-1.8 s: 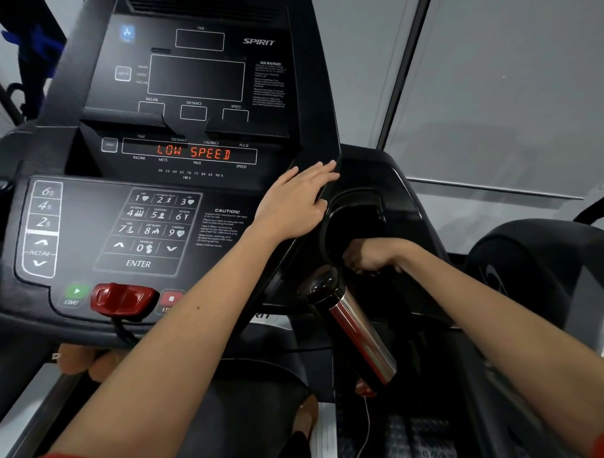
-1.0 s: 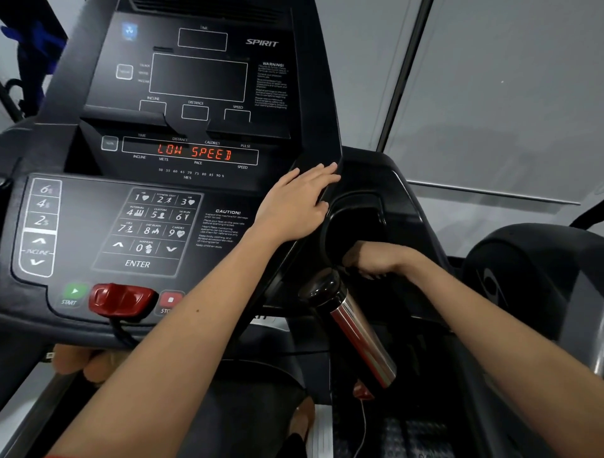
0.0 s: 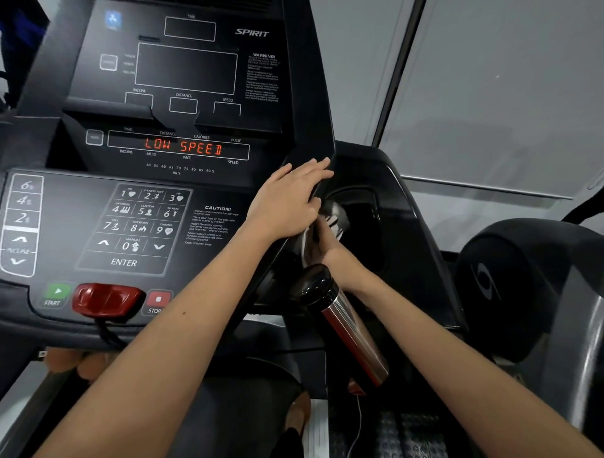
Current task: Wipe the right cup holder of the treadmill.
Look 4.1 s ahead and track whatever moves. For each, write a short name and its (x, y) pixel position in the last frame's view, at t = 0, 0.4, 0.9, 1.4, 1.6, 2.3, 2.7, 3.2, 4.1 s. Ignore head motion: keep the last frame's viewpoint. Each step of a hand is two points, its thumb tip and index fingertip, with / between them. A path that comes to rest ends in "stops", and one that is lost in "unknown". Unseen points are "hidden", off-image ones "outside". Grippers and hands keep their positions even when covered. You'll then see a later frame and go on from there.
black, white and gray striped cloth: (327, 228) (321, 232) (326, 226) (388, 238) (390, 215) (355, 186) (383, 220) (338, 254) (335, 210)
right hand: (291, 256)/(305, 208) (308, 260)/(310, 221) (305, 251)/(302, 219) (383, 266)/(371, 241) (376, 240)/(384, 210) (352, 218)/(342, 201) (385, 245)/(373, 227) (325, 260)/(316, 233) (305, 234)/(319, 203)

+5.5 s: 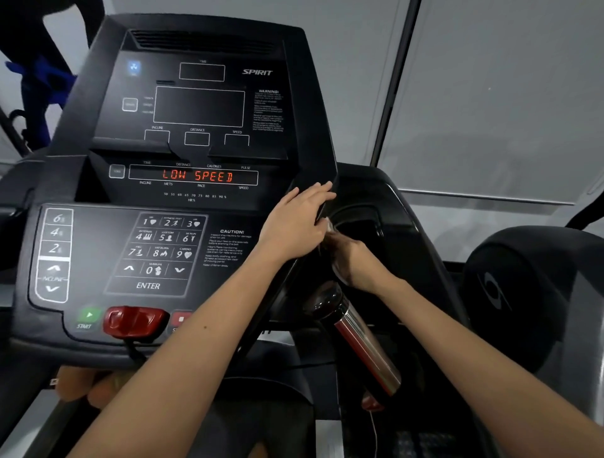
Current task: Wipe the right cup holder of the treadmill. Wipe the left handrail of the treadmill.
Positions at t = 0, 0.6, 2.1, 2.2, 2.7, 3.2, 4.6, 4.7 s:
black, white and gray striped cloth: (331, 229) (338, 233) outside outside outside outside outside outside
left hand: (323, 215)/(335, 186) (298, 240)/(307, 215) outside outside outside outside outside outside
right hand: (334, 256)/(319, 235) (352, 224)/(329, 206) outside outside outside outside outside outside

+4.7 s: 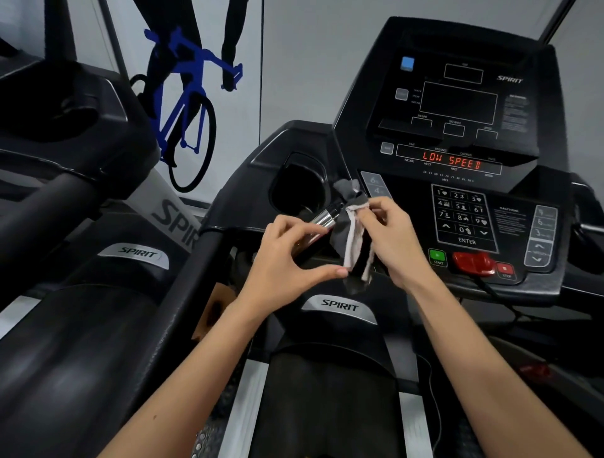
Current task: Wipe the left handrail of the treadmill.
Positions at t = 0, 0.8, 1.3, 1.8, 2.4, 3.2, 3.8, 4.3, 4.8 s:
black, white and gray striped cloth: (352, 227) (324, 220) (285, 246) (290, 243) (293, 238) (307, 242) (294, 254) (308, 221) (311, 224)
left hand: (347, 270)/(331, 231) (308, 175)/(304, 164) (285, 253)/(289, 233) (288, 243)/(299, 232) (289, 236)/(299, 230) (293, 266)/(312, 230) (285, 275)/(299, 244) (315, 216)/(322, 211) (322, 217)/(330, 209)
right hand: (358, 207)/(352, 206) (344, 220)/(345, 202) (350, 212)/(347, 197) stops

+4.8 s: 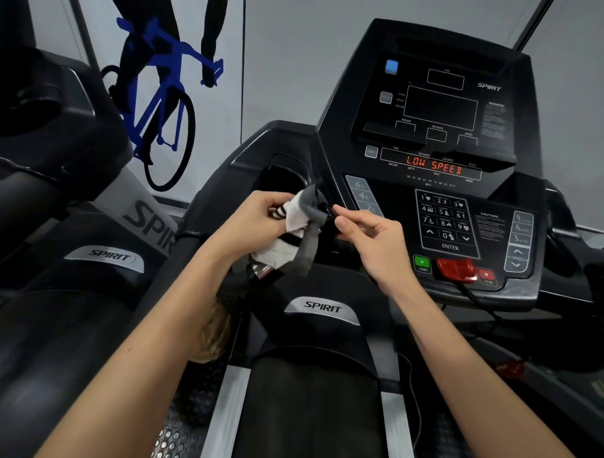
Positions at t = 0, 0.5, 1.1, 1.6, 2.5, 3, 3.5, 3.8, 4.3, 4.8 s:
black, white and gray striped cloth: (294, 231) (269, 245) (295, 247) (283, 262) (305, 244) (294, 244) (255, 253) (298, 239) (309, 237) (298, 245)
left hand: (306, 223)/(314, 216) (281, 244)/(289, 232) (279, 271)/(297, 236) (270, 269)/(290, 250) (310, 249)/(324, 238) (297, 241)/(302, 223) (265, 250)/(272, 248) (305, 237)/(307, 217) (313, 247)/(311, 217) (298, 260)/(304, 228)

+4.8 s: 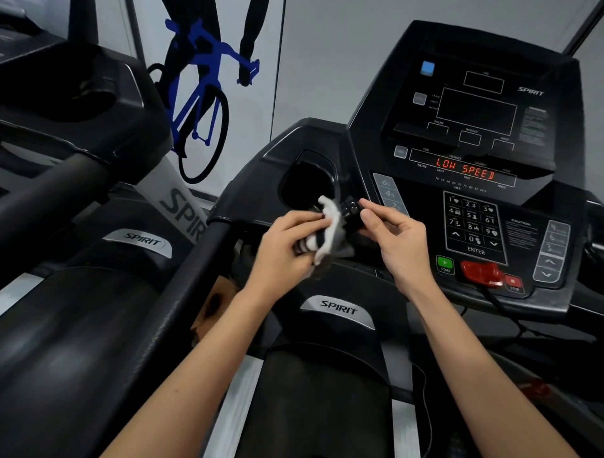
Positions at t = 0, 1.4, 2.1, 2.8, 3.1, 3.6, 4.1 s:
black, white and gray striped cloth: (323, 234) (323, 238) (327, 234) (344, 235) (368, 207) (361, 210) (354, 204)
left hand: (321, 248)/(329, 219) (326, 253)/(325, 217) (328, 248)/(332, 212) (318, 226)/(317, 201) (330, 237)/(322, 206) (336, 244)/(325, 208) (336, 243)/(325, 208)
right hand: (362, 212)/(361, 198) (362, 212)/(359, 199) (362, 213)/(360, 199) (358, 244)/(367, 222) (377, 188)/(357, 169) (365, 217)/(364, 197) (365, 198)/(352, 184)

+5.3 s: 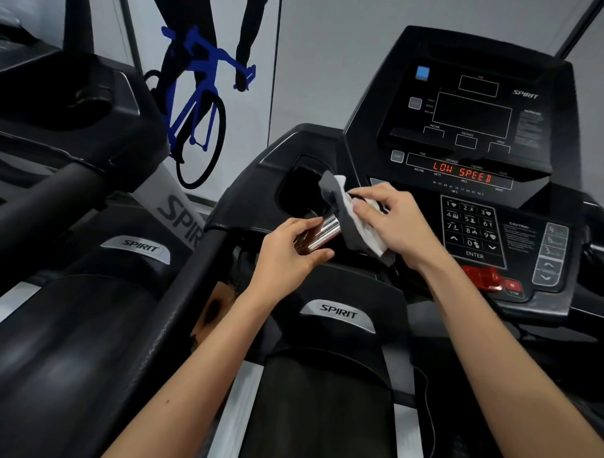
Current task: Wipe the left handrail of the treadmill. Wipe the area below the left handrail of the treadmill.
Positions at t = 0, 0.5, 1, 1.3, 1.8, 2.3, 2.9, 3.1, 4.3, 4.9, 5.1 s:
black, white and gray striped cloth: (354, 216) (360, 238) (335, 232) (346, 232) (334, 233) (318, 231) (330, 237) (293, 261) (198, 299) (196, 257) (194, 259)
left hand: (336, 251)/(323, 214) (357, 261)/(339, 252) (315, 188)/(314, 186) (341, 255)/(341, 202) (325, 252)/(324, 214) (319, 219)/(321, 222) (338, 245)/(342, 204) (315, 268)/(312, 230) (178, 302)/(169, 271) (166, 292)/(172, 266) (171, 287)/(179, 266)
right hand: (352, 199)/(343, 189) (367, 225)/(356, 226) (375, 216)/(373, 212) (366, 219)/(359, 205) (363, 220)/(359, 209) (363, 221)/(359, 208) (362, 220)/(360, 205) (363, 220)/(360, 206) (224, 263)/(230, 249) (176, 256)/(193, 241) (180, 263)/(182, 248)

